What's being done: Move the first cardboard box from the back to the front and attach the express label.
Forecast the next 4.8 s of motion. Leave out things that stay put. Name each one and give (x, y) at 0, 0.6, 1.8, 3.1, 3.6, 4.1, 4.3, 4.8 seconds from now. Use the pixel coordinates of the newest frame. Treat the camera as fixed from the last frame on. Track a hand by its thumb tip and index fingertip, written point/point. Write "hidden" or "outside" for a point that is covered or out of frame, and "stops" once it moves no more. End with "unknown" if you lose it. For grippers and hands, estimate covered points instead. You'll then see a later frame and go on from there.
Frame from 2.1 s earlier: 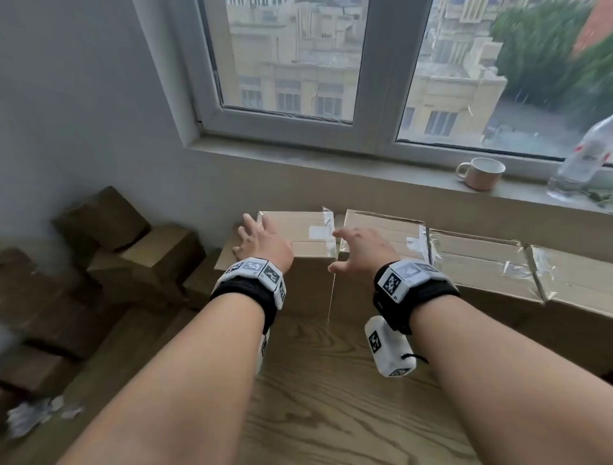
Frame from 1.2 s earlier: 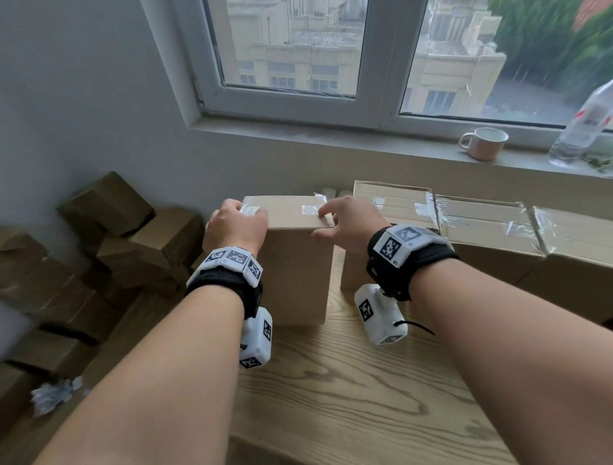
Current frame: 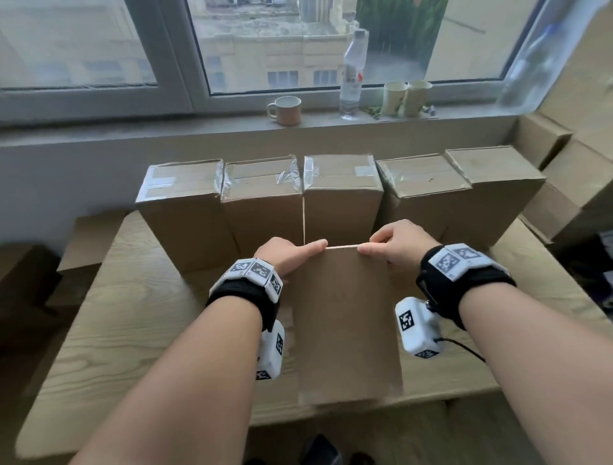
taped cardboard box: (345, 324) (373, 308) (404, 309) stops
white express label: hidden (490, 273) (490, 273) (477, 274) (506, 244) (504, 225) stops
left hand: (328, 240)/(307, 263) (349, 265)/(317, 259) (398, 256)/(389, 258) (397, 254)/(392, 255) (435, 227)/(428, 230) (439, 245)/(436, 239) (439, 256)/(434, 250) (450, 245)/(440, 227)
right hand: (356, 247)/(368, 248) (393, 273)/(393, 253) (454, 300)/(443, 269) (455, 272)/(450, 273) (441, 244)/(446, 239) (457, 230)/(453, 236) (462, 229)/(460, 234) (463, 233)/(464, 237)

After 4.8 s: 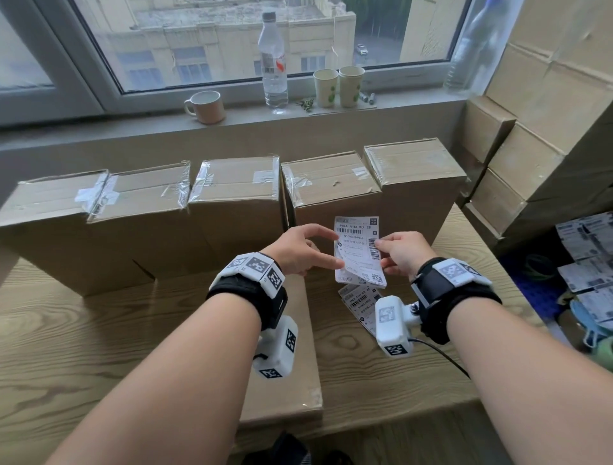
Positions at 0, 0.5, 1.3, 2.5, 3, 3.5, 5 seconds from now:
white express label: (358, 250) (362, 253) (365, 255) (396, 260) (380, 268) (358, 289) (323, 281)
left hand: (343, 262)/(340, 240) (355, 251)/(351, 255) (365, 265)/(363, 267) (356, 268)/(348, 267) (358, 243)/(356, 246) (339, 248)/(338, 254) (306, 255)/(313, 250)
right hand: (375, 242)/(374, 247) (377, 246)/(374, 251) (384, 253)/(382, 256) (411, 272)/(407, 269) (394, 277)/(391, 275) (343, 258)/(342, 263) (315, 248)/(323, 243)

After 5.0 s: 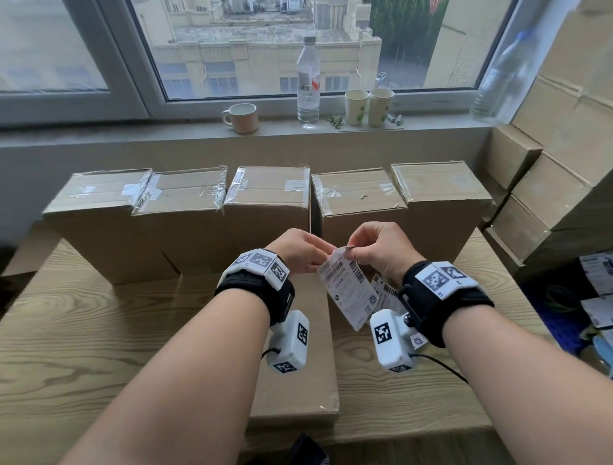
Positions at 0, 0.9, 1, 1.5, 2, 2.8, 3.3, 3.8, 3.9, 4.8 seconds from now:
taped cardboard box: (297, 345) (297, 345) (297, 345) (297, 345) (297, 345) (297, 345) (297, 345) (297, 345) (288, 347) (250, 332)
white express label: (348, 288) (270, 269) (270, 278) (286, 313) (288, 322) (290, 326) (289, 324) (288, 325) (286, 326) (244, 311)
white label backing paper: hidden (211, 303) (212, 309) hidden hidden (198, 313) (198, 313) (198, 313) (198, 313) hidden
left hand: (333, 262)/(339, 257) (179, 312)/(183, 316) (183, 312)/(185, 318) (250, 299)/(250, 297) (268, 306)/(256, 302) (278, 285)/(256, 285) (273, 311)/(240, 277) (277, 363)/(232, 287) (272, 366)/(233, 286) (224, 269)/(199, 290)
right hand: (341, 255)/(350, 251) (292, 254)/(298, 247) (292, 263)/(295, 254) (301, 291)/(301, 282) (301, 300)/(303, 290) (296, 287)/(316, 280) (298, 303)/(325, 287) (287, 371)/(321, 314) (296, 370)/(319, 322) (259, 281)/(292, 289)

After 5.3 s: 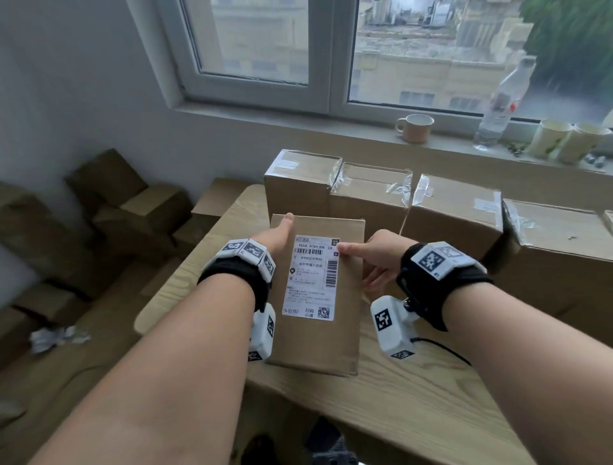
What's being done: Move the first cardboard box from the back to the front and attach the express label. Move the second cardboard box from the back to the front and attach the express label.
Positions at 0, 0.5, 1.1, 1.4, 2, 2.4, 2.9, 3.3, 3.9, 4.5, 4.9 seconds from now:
taped cardboard box: (314, 292) (226, 251) (232, 201) (240, 194) stops
taped cardboard box: (302, 187) (302, 187) (302, 187) (302, 187) (302, 187) (302, 187) (297, 200) (291, 215) (304, 275) (418, 356) (426, 363)
white express label: (312, 277) (218, 247) (224, 218) (234, 210) stops
left hand: (291, 213)/(268, 240) (191, 174)/(183, 204) (192, 167)/(197, 184) (204, 167)/(207, 180) (233, 145)/(239, 143) (286, 178)/(289, 178) (280, 193)/(269, 179) (279, 181)/(261, 167) (300, 194)/(276, 194) (405, 288)/(394, 272) (420, 305)/(404, 279)
right hand: (335, 246)/(359, 264) (235, 230)/(246, 232) (247, 200)/(242, 203) (251, 190)/(250, 197) (296, 177)/(288, 181) (325, 194)/(320, 188) (320, 206)/(318, 208) (312, 202)/(321, 204) (337, 203)/(353, 213) (460, 286)/(469, 295) (478, 318)/(482, 314)

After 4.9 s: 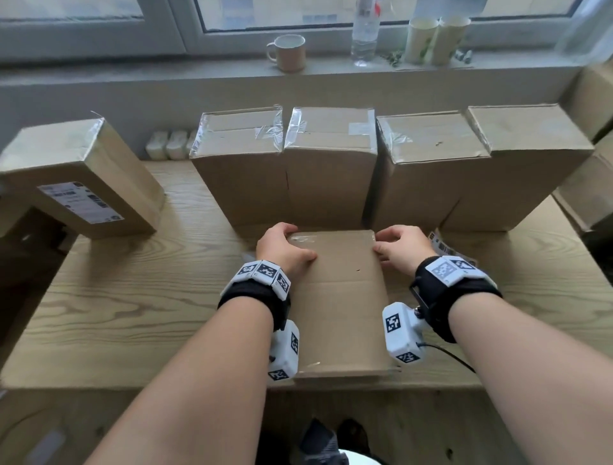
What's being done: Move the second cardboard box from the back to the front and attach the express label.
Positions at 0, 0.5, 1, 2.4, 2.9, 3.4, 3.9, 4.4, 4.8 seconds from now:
white express label: (444, 249) (437, 259) (414, 269) (413, 276) (420, 247) (422, 249) (424, 249) (414, 243) (420, 242)
left hand: (315, 252)/(297, 228) (325, 244)/(299, 232) (325, 246)/(299, 236) (325, 243)/(294, 226) (334, 203)/(336, 202) (391, 210)/(389, 218) (388, 228)/(394, 222) (395, 210)/(393, 214) (393, 211)/(390, 213)
right hand: (371, 246)/(373, 242) (421, 253)/(422, 250) (408, 279)/(429, 258) (436, 259)/(427, 258) (419, 218)/(425, 222) (411, 221)/(420, 218) (410, 216)/(419, 217) (409, 208)/(413, 199) (413, 202)/(418, 196)

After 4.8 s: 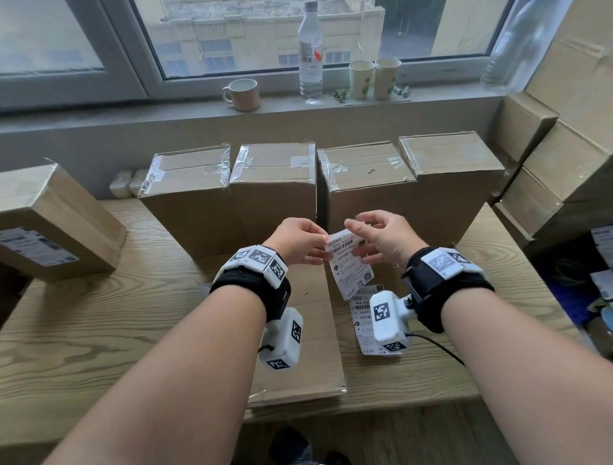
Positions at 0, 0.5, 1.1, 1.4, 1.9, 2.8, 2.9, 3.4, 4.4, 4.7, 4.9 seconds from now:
white express label: (349, 264) (339, 252) (366, 251) (362, 218) (375, 219) (330, 235) (331, 237) (320, 256) (314, 275) (312, 278) (310, 279)
small printed label stub: hidden hidden hidden hidden (340, 231) (341, 277) (341, 277) hidden hidden hidden hidden
left hand: (329, 236)/(327, 238) (308, 235)/(314, 233) (310, 240)/(305, 236) (361, 265)/(349, 238) (343, 223)/(341, 225) (314, 242)/(320, 234) (313, 246)/(323, 238) (295, 218)/(296, 222) (279, 243)/(280, 251) stops
right hand: (346, 226)/(354, 220) (377, 230)/(370, 213) (397, 240)/(388, 231) (391, 207)/(382, 195) (396, 200)/(401, 202) (348, 222)/(351, 245) (332, 227)/(338, 235) (309, 233)/(309, 233) (297, 257)/(295, 258) (296, 261)/(293, 261) (295, 262)/(294, 263)

